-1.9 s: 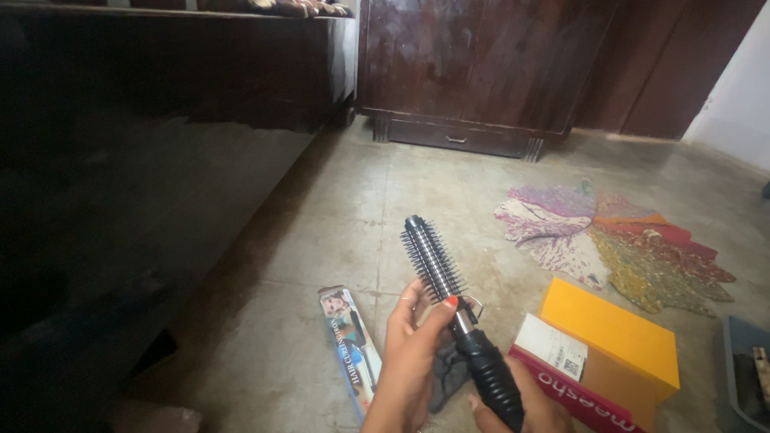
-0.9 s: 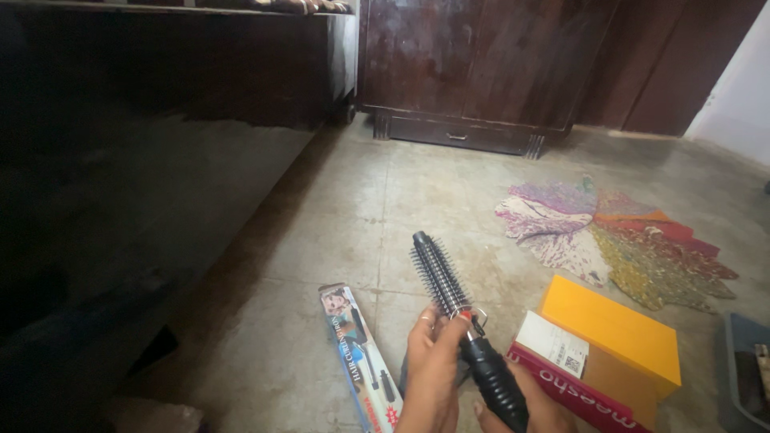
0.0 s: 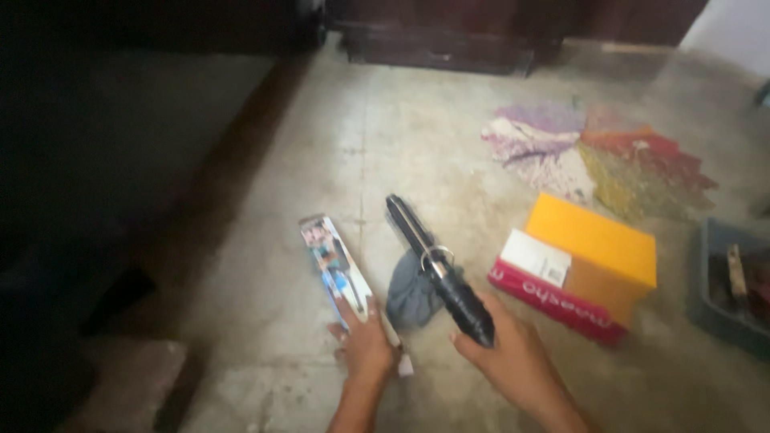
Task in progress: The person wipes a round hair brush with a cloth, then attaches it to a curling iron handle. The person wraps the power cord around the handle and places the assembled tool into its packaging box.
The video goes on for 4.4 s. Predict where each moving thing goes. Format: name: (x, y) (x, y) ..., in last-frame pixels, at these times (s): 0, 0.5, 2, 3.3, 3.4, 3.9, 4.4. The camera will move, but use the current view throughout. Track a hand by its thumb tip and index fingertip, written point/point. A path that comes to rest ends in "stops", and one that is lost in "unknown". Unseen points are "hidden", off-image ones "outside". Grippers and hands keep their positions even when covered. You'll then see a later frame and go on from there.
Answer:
black curling iron with round brush: (439, 269) (428, 270) (504, 225) (537, 313) (533, 310) (494, 337) (469, 335)
curling iron packaging box: (349, 286) (339, 242) (380, 278) (360, 256) (356, 261) (340, 263) (363, 260)
left hand: (396, 343)/(370, 296) (361, 265)/(344, 237) (433, 267)/(449, 246) (432, 285)/(447, 226) (430, 287)/(449, 232) (414, 278)/(414, 239) (434, 285)/(447, 249)
right hand: (453, 334)/(467, 297) (448, 332)/(463, 289) (501, 306)/(510, 283) (587, 332)/(573, 302) (580, 329)/(567, 303) (549, 326)/(543, 315) (518, 340)/(497, 301)

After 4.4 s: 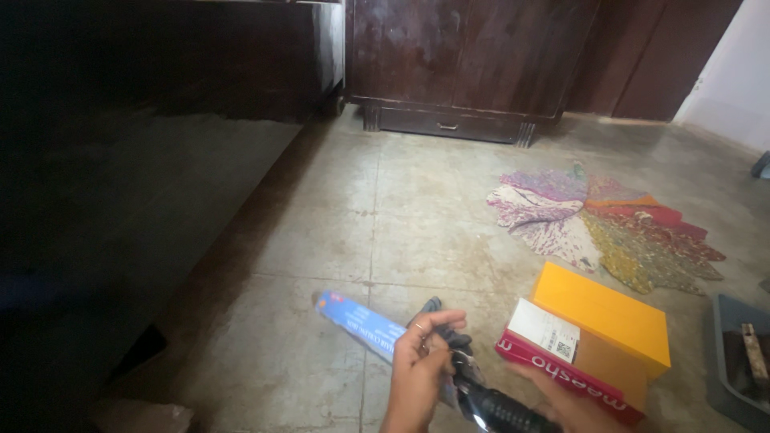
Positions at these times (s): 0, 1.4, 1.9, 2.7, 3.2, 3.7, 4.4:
black curling iron with round brush: (484, 407) (442, 359) (464, 364) (515, 347) (516, 342) (495, 351) (527, 377)
curling iron packaging box: (383, 337) (341, 328) (359, 297) (397, 288) (397, 280) (383, 285) (415, 295)
left hand: (449, 356)/(461, 318) (359, 326)/(376, 314) (380, 309)/(396, 302) (451, 314)/(431, 306) (461, 346)/(440, 301) (410, 304)/(421, 299) (471, 329)/(453, 319)
right hand: (536, 416)/(512, 370) (484, 388)/(508, 320) (481, 400)/(478, 336) (516, 366)/(510, 319) (513, 361)/(514, 316) (492, 372)/(493, 326) (499, 380)/(497, 336)

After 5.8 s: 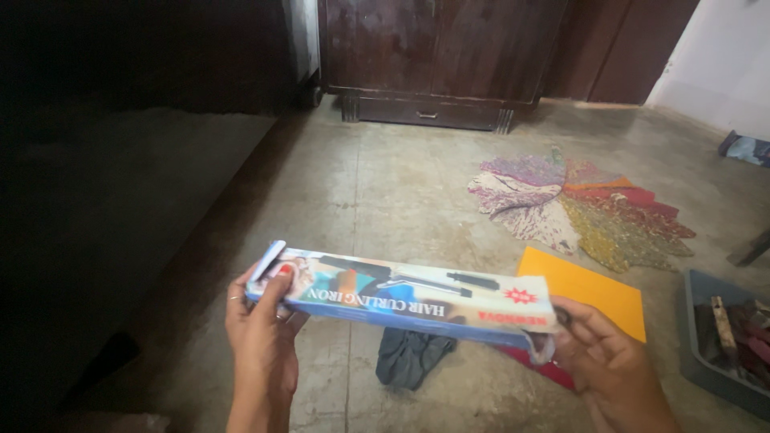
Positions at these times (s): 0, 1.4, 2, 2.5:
curling iron packaging box: (403, 296) (454, 310) (435, 308) (454, 321)
left hand: (279, 276)/(266, 264) (342, 279)/(325, 269) (322, 314)/(329, 303) (329, 321)/(337, 309)
right hand: (560, 337)/(553, 304) (584, 334)/(589, 319) (583, 320)/(589, 295) (621, 303)/(592, 275)

